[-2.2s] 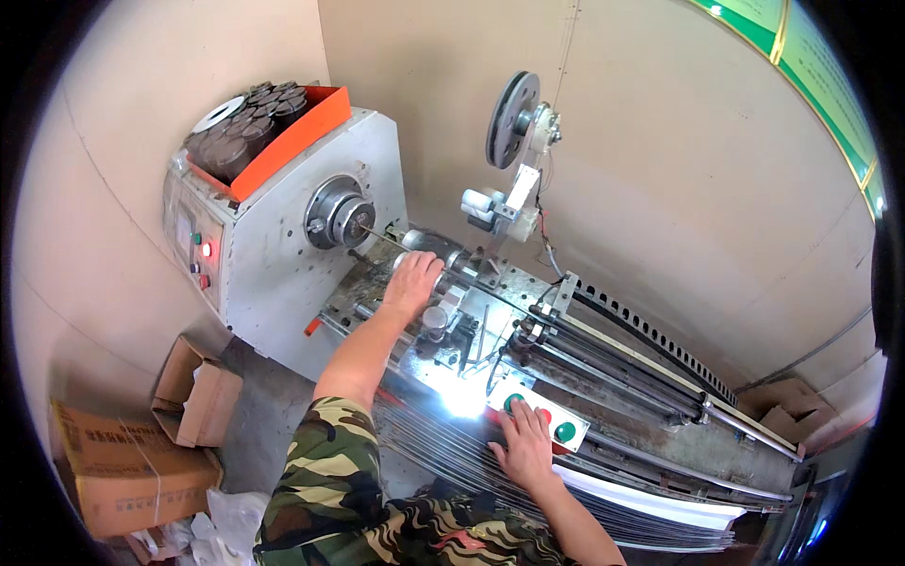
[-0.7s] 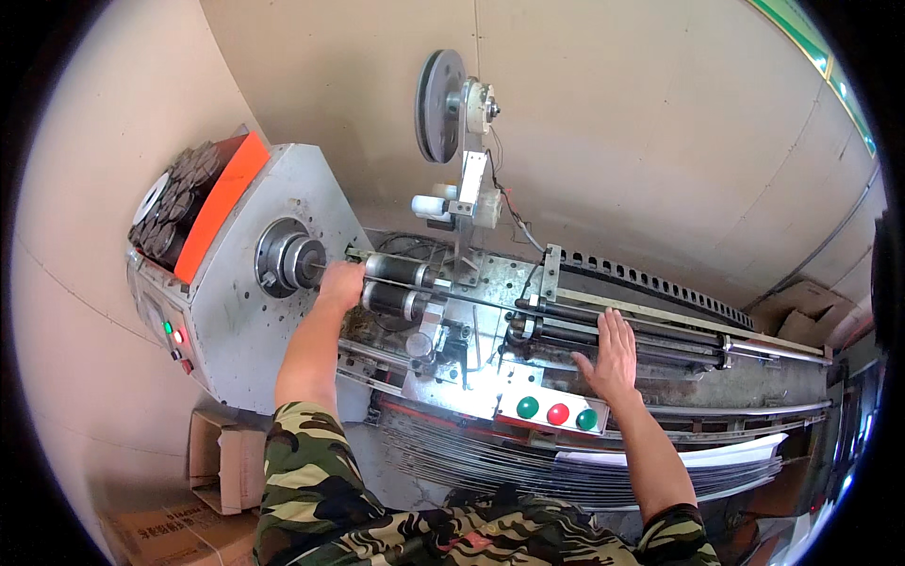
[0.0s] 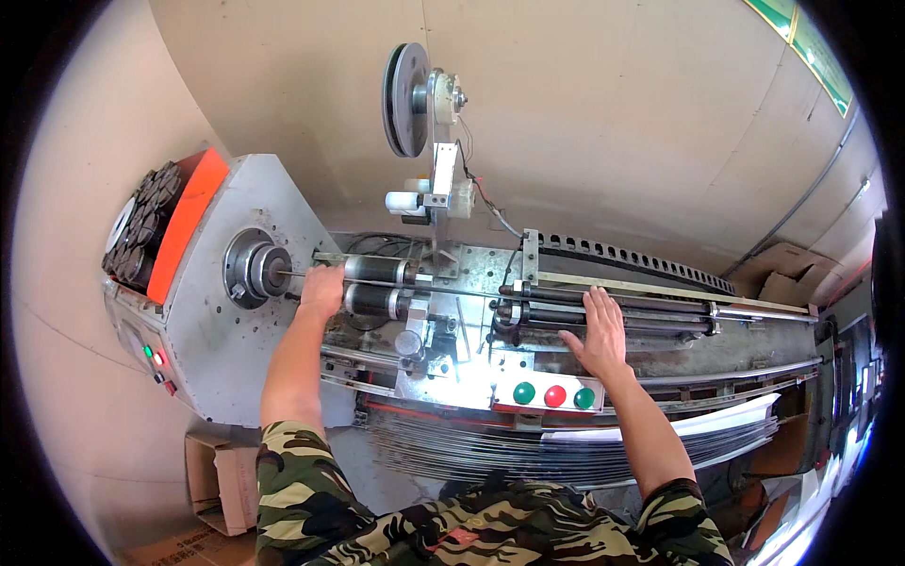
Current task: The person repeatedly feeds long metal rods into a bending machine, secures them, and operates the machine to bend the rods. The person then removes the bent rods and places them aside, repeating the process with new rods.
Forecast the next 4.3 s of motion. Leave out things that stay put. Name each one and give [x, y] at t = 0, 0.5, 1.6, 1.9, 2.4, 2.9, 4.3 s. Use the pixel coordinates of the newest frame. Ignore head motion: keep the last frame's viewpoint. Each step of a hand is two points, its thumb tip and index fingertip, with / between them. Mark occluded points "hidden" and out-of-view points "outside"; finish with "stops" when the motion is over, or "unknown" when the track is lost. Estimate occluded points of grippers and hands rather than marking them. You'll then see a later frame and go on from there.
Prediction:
long thin metal rod: [431, 289] [427, 288] [432, 288] [432, 288] [424, 286] [407, 285] [419, 285]
right hand: [566, 333]/[589, 295] [565, 330]/[589, 293] [511, 312]/[543, 284] [511, 312]/[542, 285] [513, 312]/[545, 284] [518, 314]/[550, 283] [511, 309]/[543, 280]

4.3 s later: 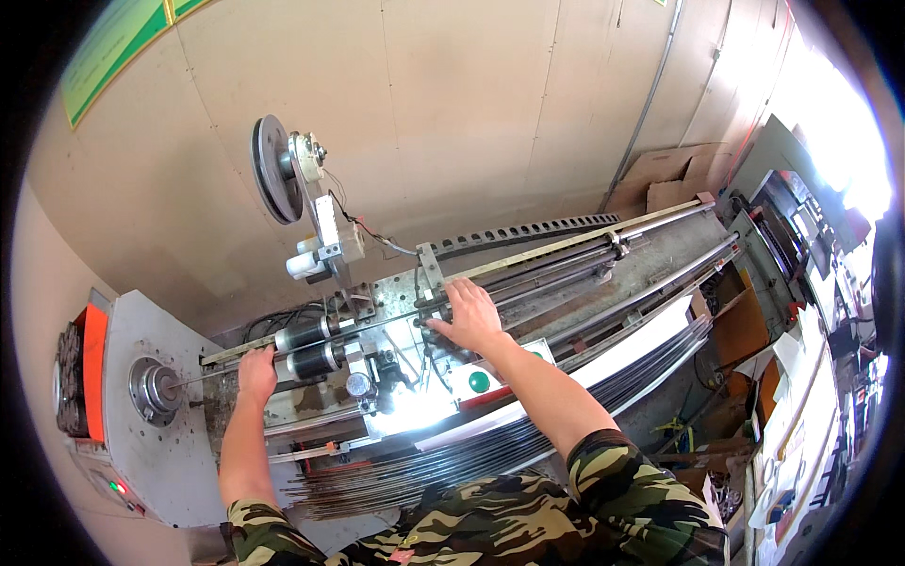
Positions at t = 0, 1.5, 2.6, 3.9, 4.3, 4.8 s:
long thin metal rod: [337, 337] [303, 349] [306, 350] [297, 353] stops
left hand: [267, 362]/[269, 354] [289, 361]/[292, 354] [291, 357]/[293, 355] [301, 354]/[303, 351] [305, 354]/[307, 350] [310, 352]/[311, 349]
right hand: [433, 320]/[450, 283] [403, 324]/[408, 295] [348, 337]/[351, 318] [357, 332]/[361, 312] [363, 330]/[367, 311] [368, 329]/[369, 311]

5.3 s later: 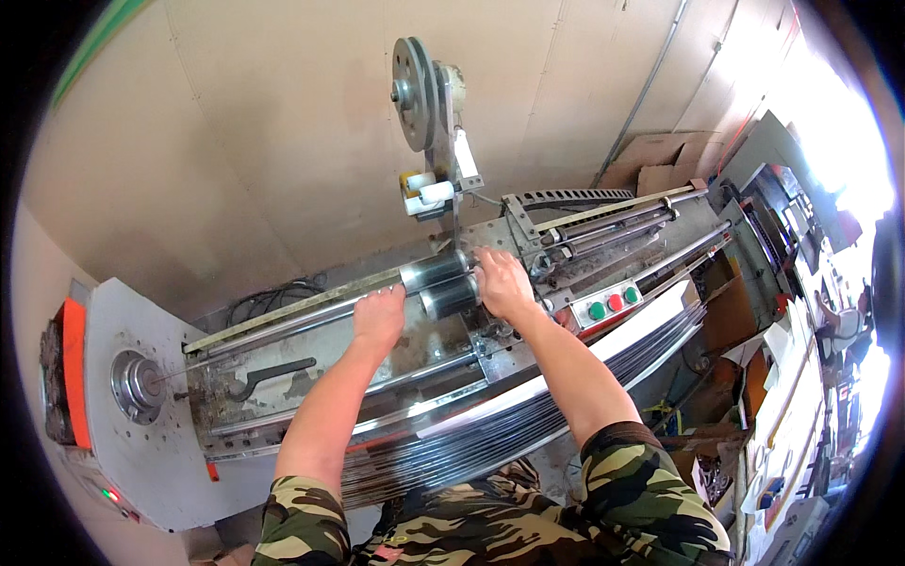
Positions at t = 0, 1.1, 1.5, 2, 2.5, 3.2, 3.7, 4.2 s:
long thin metal rod: [371, 306] [373, 303] [377, 304] [375, 304] [369, 306] [366, 312] [363, 313] [341, 327]
left hand: [394, 303]/[394, 301] [362, 310]/[364, 305] [367, 312]/[369, 307] [383, 306]/[383, 304] [393, 306]/[393, 303] [382, 310]/[383, 306] [384, 310]/[384, 306] [394, 308]/[394, 303]
right hand: [479, 272]/[480, 253] [456, 282]/[455, 254] [462, 283]/[458, 256] [472, 274]/[470, 254] stops

